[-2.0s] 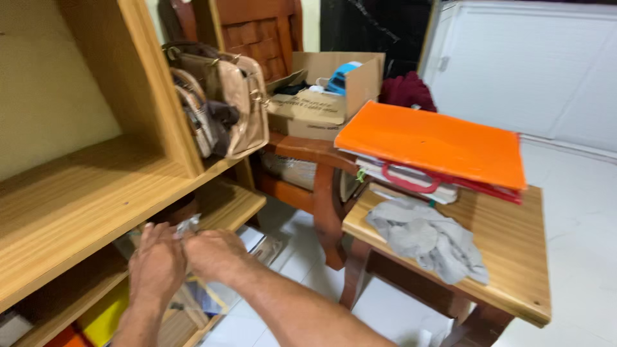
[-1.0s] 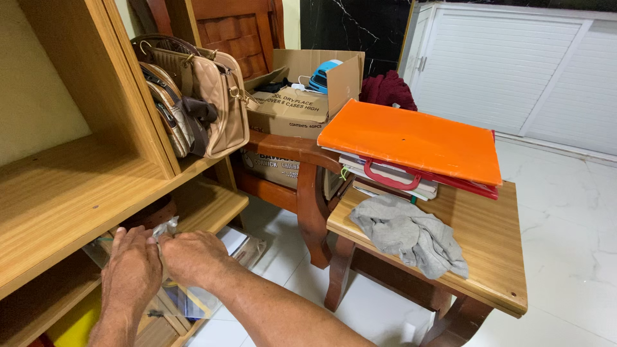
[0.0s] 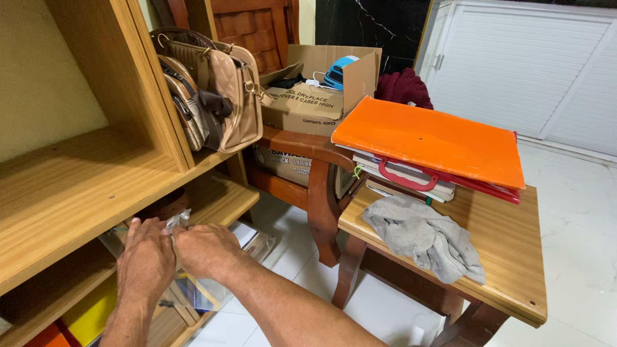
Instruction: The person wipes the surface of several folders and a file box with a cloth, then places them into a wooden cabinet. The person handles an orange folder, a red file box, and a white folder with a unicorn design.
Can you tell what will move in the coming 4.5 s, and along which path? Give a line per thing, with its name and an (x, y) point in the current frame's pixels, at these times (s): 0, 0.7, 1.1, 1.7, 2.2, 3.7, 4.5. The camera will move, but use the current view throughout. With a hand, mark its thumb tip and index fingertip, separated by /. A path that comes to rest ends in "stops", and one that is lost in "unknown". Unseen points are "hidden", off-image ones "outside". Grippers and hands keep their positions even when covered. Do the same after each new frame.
blue and white lantern: (340, 72) (340, 72) (338, 67) (334, 62) (251, 83) outside outside
glass cabinet door: (183, 284) (202, 259) stops
left hand: (165, 232)/(162, 226) (215, 161)/(209, 146) (268, 136)/(263, 118) (241, 151)/(238, 137) (195, 176)/(187, 158) (28, 327)/(26, 323) outside
right hand: (191, 254)/(179, 234) (268, 115)/(266, 116) (318, 85)/(320, 72) (330, 84)/(328, 76) (277, 136)/(270, 127) (49, 302)/(18, 305) (25, 314)/(11, 308)

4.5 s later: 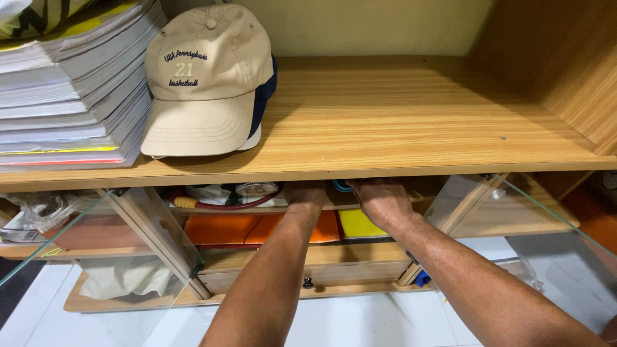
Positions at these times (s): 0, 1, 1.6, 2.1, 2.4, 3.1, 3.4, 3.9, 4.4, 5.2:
glass cabinet door: (525, 255) (525, 255) (525, 255) (525, 255) (525, 255) (503, 268) (509, 267) (467, 262) (516, 271) (505, 244)
left hand: (321, 166)/(313, 161) (313, 191)/(309, 185) (327, 225)/(321, 197) (304, 210)/(292, 176) (355, 208)/(344, 169) (422, 193)/(411, 160) (402, 198)/(390, 165) (488, 214)/(482, 172) (410, 269)/(400, 239) (299, 185)/(297, 188)
right hand: (360, 195)/(349, 182) (356, 197)/(346, 183) (411, 228)/(404, 208) (427, 209)/(428, 202) (525, 205)/(523, 191) (603, 243)/(594, 234) (596, 242)/(581, 220) (594, 253)/(570, 247) (579, 242)/(583, 236) (370, 202)/(371, 206)

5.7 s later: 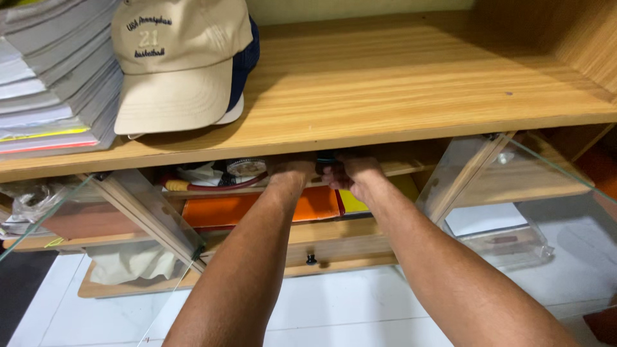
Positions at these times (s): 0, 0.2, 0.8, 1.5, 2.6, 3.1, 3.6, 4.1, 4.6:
blue and white lantern: (329, 159) (343, 158) (392, 158) (391, 225) (379, 177) (381, 174) (381, 176) (383, 172) (394, 175)
small white and blue box: hidden hidden hidden (340, 229) (353, 181) (356, 179) (360, 178) (365, 175) (368, 179)
left hand: (313, 138)/(301, 135) (318, 135)/(303, 134) (350, 159)/(334, 164) (334, 239)/(321, 212) (352, 182)/(343, 175) (354, 184)/(346, 173) (359, 185)/(355, 173) stops
right hand: (343, 152)/(334, 157) (363, 155)/(351, 159) (412, 169)/(403, 176) (404, 239)/(395, 248) (387, 180)/(382, 178) (385, 178)/(383, 179) (390, 178)/(379, 175) (394, 171)/(382, 168) (383, 175)/(375, 182)

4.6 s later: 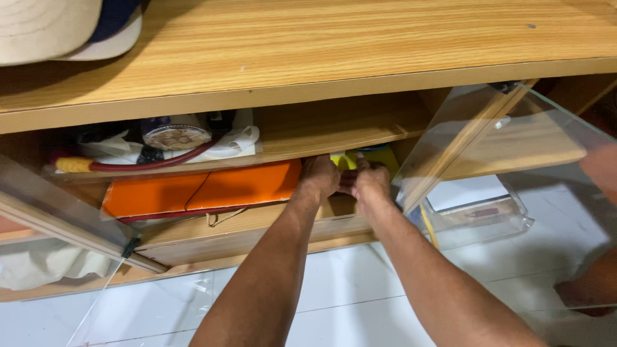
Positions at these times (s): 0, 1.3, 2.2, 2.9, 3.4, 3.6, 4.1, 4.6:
glass cabinet door: (511, 193) (581, 290) outside stops
right hand: (360, 155)/(350, 163) outside unknown

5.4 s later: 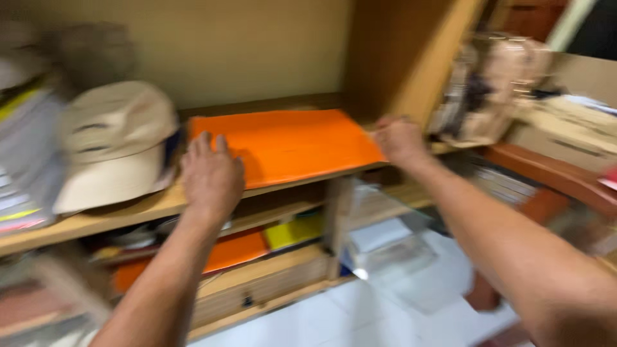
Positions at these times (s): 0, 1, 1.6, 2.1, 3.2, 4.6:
orange folder: (284, 145) (277, 139) (277, 139) (307, 137) (297, 149) (306, 152)
gray cloth: hidden outside (446, 130) (285, 140) (331, 115) (282, 119)
left hand: (233, 164)/(218, 150) outside (349, 139)/(356, 111) (242, 158)/(228, 134) (248, 157)/(229, 140) (250, 154)/(229, 138)
right hand: (375, 134)/(378, 129) outside (445, 113)/(444, 92) (268, 160)/(271, 139) (289, 123)/(300, 115) (271, 126)/(275, 127)

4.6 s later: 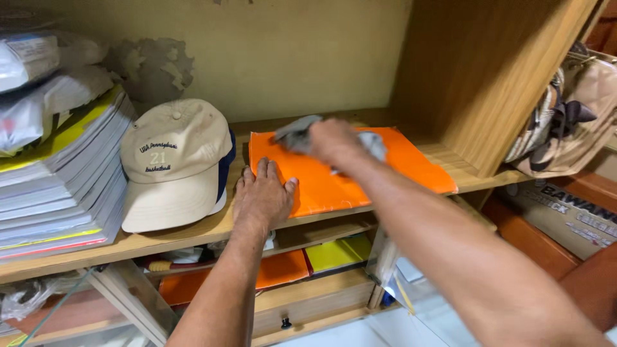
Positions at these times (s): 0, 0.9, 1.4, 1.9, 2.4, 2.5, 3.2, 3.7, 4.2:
orange folder: (342, 173) (327, 166) (345, 156) (331, 164) (350, 171) (351, 166) (354, 166) (335, 167) (357, 155)
gray cloth: (328, 142) (374, 174) (319, 172) (415, 164) (280, 145) (283, 135) (293, 140) (405, 143) (317, 173)
left hand: (293, 179)/(270, 159) (286, 178)/(274, 159) (274, 181)/(268, 173) (281, 176)/(266, 162) (277, 179)/(261, 161) (276, 178)/(257, 160) (284, 172)/(258, 148) (284, 172)/(265, 157) (266, 159)/(251, 151)
right hand: (313, 148)/(317, 149) (366, 192)/(371, 176) (306, 191)/(310, 180) (393, 176)/(397, 162) (262, 156)/(256, 146) (261, 149)/(260, 139) (279, 149)/(283, 139) (393, 143)/(400, 142) (312, 143)/(314, 133)

